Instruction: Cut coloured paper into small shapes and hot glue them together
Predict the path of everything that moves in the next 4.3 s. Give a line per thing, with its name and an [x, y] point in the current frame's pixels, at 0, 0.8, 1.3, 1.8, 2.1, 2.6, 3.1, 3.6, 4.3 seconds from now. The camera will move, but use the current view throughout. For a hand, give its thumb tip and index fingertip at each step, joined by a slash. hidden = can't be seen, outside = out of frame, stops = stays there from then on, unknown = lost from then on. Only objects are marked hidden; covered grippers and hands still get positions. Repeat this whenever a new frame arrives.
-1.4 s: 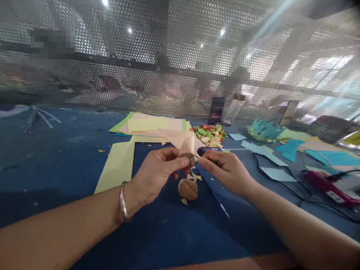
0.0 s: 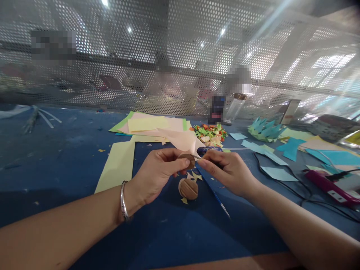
pale pink paper sheet: [182, 141] [182, 142] [180, 141] [177, 142] stops
left hand: [194, 161]/[192, 161] [195, 163]/[194, 162] [195, 165]/[194, 163] [192, 164]/[195, 165] [191, 166]/[195, 164] [188, 167]/[193, 165] [192, 166]/[196, 164] [193, 167]/[197, 163] [192, 169]/[197, 167]

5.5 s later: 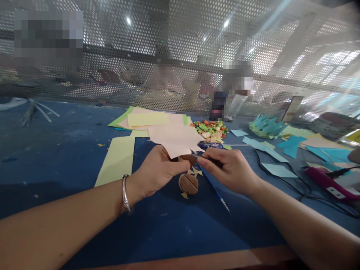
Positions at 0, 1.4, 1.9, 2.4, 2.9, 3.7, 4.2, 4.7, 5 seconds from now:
small scissors: [200, 157] [204, 152] [201, 149] [204, 152] [204, 156] stops
left hand: [192, 165]/[194, 163] [198, 156]/[197, 160] [194, 155]/[199, 155] [198, 160]/[203, 161] [201, 162]/[204, 167] [199, 164]/[206, 168] [197, 164]/[202, 167] [194, 167]/[200, 166] [193, 167]/[198, 168]
right hand: [199, 160]/[212, 170] [198, 160]/[202, 164] [203, 154]/[206, 165] [207, 158]/[210, 167] [204, 163]/[209, 172] [204, 163]/[210, 173] [203, 159]/[215, 174] [203, 161]/[216, 174] [202, 160]/[213, 174]

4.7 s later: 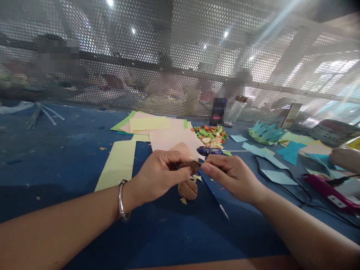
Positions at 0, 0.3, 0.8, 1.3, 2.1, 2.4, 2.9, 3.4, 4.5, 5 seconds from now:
small scissors: [201, 162] [202, 162] [200, 163] [200, 163] [209, 158] [208, 159] [211, 167] [211, 165] [213, 166] hidden
pale pink paper sheet: [174, 142] [175, 142] [176, 141] [175, 142] [181, 152] [179, 137] [154, 130] [157, 136] stops
brown cardboard disc: [191, 165] [191, 166] [190, 166] [188, 166] [166, 187] stops
left hand: [193, 173]/[199, 171] [193, 172]/[198, 173] [194, 173]/[198, 175] [192, 171]/[194, 177] [168, 156]/[176, 147] [169, 137]/[177, 125] [143, 144]/[153, 134] [199, 200]/[194, 185] [192, 191]/[189, 182] [195, 194]/[189, 185]
right hand: [202, 166]/[215, 180] [201, 166]/[212, 180] [201, 167]/[212, 179] [201, 164]/[214, 177] [203, 161]/[215, 168] [201, 162]/[216, 169] [205, 168]/[217, 174] [204, 166]/[217, 173] [208, 168]/[219, 170] [207, 168]/[219, 171]

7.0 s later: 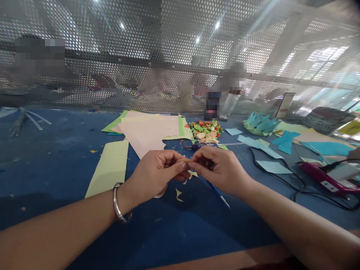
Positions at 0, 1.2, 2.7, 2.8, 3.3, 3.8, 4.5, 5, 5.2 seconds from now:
left hand: [194, 164]/[192, 168] [190, 165]/[186, 170] [177, 158]/[179, 159] [185, 162]/[185, 158] [186, 159]/[187, 162] [188, 166]/[182, 165] [185, 159]/[189, 161] [192, 164]/[191, 160] [191, 164]/[190, 161]
right hand: [191, 165]/[195, 168] [189, 167]/[193, 173] [198, 169]/[199, 171] [196, 171]/[197, 174] [191, 163]/[188, 165] [189, 165]/[185, 161] [189, 166]/[186, 166] [187, 163]/[188, 163] [188, 163]/[188, 161]

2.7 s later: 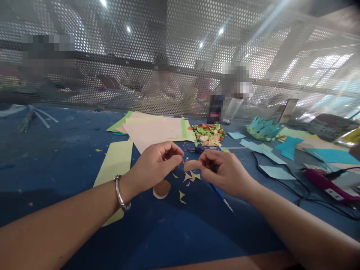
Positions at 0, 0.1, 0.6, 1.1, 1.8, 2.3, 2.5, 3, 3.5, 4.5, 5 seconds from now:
left hand: [183, 159]/[184, 159] [191, 163]/[190, 159] [192, 160]/[192, 163] [193, 167]/[187, 166] [192, 159]/[194, 162] [198, 165]/[196, 161] [197, 165]/[195, 162] [197, 167]/[194, 168] [198, 169]/[195, 171] [198, 173]/[189, 179] [198, 173]/[193, 185]
right hand: [203, 171]/[203, 172] [201, 172]/[202, 175] [196, 164]/[193, 166] [194, 166]/[190, 162] [194, 167]/[192, 167] [192, 164]/[193, 165] [193, 164]/[193, 162] [193, 165]/[192, 162] [192, 166]/[193, 165] [191, 165]/[194, 169] [191, 166]/[196, 170]

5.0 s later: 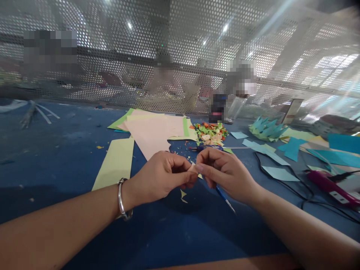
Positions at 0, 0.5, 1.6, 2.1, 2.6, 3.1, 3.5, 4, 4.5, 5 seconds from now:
pink paper circle: [192, 170] [193, 170] [190, 177] [189, 180] [186, 184] stops
pink paper circle: hidden hidden hidden [165, 181] [162, 187] [186, 169] [190, 164] stops
left hand: [203, 173]/[197, 185] [205, 176]/[195, 184] [168, 188]/[172, 177] [169, 183]/[172, 178] [170, 187]/[170, 181] [193, 160]/[187, 163] [195, 162]/[199, 166] [198, 166]/[201, 164] [197, 164]/[200, 163] [197, 166]/[194, 161]
right hand: [195, 165]/[200, 170] [193, 171]/[198, 173] [193, 178]/[198, 184] [195, 180]/[199, 184] [195, 183]/[194, 185] [194, 172]/[189, 171] [195, 168]/[194, 171] [194, 166]/[195, 167] [194, 165]/[198, 165] [195, 166]/[196, 168]

